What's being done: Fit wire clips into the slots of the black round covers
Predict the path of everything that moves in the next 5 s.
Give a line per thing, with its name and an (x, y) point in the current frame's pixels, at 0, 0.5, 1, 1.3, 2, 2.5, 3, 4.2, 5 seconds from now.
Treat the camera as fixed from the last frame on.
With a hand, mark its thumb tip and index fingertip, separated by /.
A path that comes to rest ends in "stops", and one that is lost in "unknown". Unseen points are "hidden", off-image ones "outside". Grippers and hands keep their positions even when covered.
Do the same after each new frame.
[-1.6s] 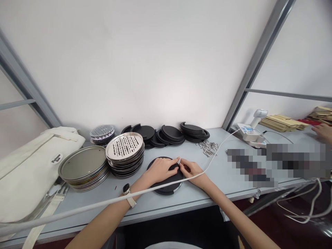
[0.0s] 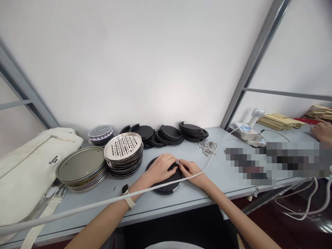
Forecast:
left hand: (177, 167)/(179, 163) (177, 167)/(178, 165) (177, 167)/(181, 164) (177, 167)/(181, 165) (176, 167)/(179, 164) (176, 166)/(180, 165) (177, 168)/(184, 158) (176, 167)/(181, 162) (175, 167)/(176, 162)

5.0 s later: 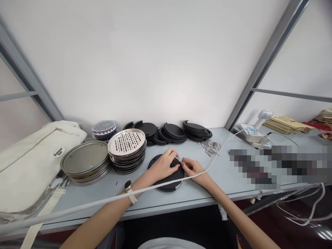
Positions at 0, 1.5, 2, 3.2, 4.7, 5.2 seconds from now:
left hand: (178, 165)/(179, 160) (179, 170)/(175, 168) (179, 169)/(177, 168) (179, 169)/(175, 169) (178, 170)/(176, 170) (182, 166)/(179, 164)
right hand: (181, 163)/(187, 169) (184, 160)/(182, 163) (181, 163)/(178, 161) (181, 163)/(180, 163) (179, 163)/(182, 167) (181, 159)/(184, 163)

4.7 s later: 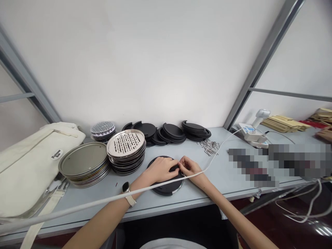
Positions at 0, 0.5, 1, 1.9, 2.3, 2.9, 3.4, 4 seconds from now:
left hand: (178, 170)/(175, 170) (182, 166)/(179, 164) (182, 162)/(180, 164) (181, 160)/(177, 160) (180, 174)/(170, 169) (178, 169)/(173, 172) stops

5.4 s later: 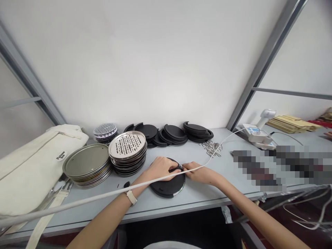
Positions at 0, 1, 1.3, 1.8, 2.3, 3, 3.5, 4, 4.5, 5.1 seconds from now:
left hand: (180, 171)/(170, 173) (179, 171)/(171, 174) (179, 171)/(171, 174) (178, 171)/(171, 173) (179, 170)/(172, 173) (179, 169)/(184, 166) (180, 169)/(181, 167) (179, 169)/(175, 165) (176, 171)/(171, 169) (178, 170)/(170, 170)
right hand: (184, 169)/(186, 175) (184, 169)/(185, 177) (185, 170)/(186, 177) (185, 170)/(186, 178) (183, 169)/(185, 177) (183, 169)/(186, 178) (183, 167)/(187, 173) (185, 165)/(186, 170) (179, 164)/(185, 171) (178, 164)/(186, 172)

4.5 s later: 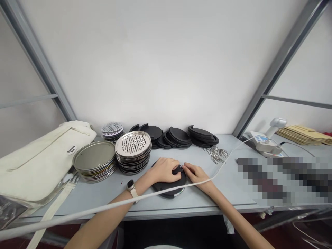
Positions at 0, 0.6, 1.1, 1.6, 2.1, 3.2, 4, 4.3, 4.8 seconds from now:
right hand: (183, 167)/(188, 174) (182, 167)/(189, 175) (182, 168)/(188, 174) (183, 167)/(185, 168) stops

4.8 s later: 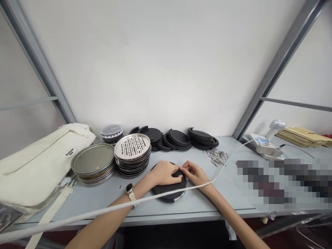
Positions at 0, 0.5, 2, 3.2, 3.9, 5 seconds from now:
right hand: (181, 167)/(183, 171) (180, 167)/(183, 171) (181, 168)/(185, 173) (185, 172)/(189, 180) (186, 173)/(188, 180) (184, 171)/(190, 180)

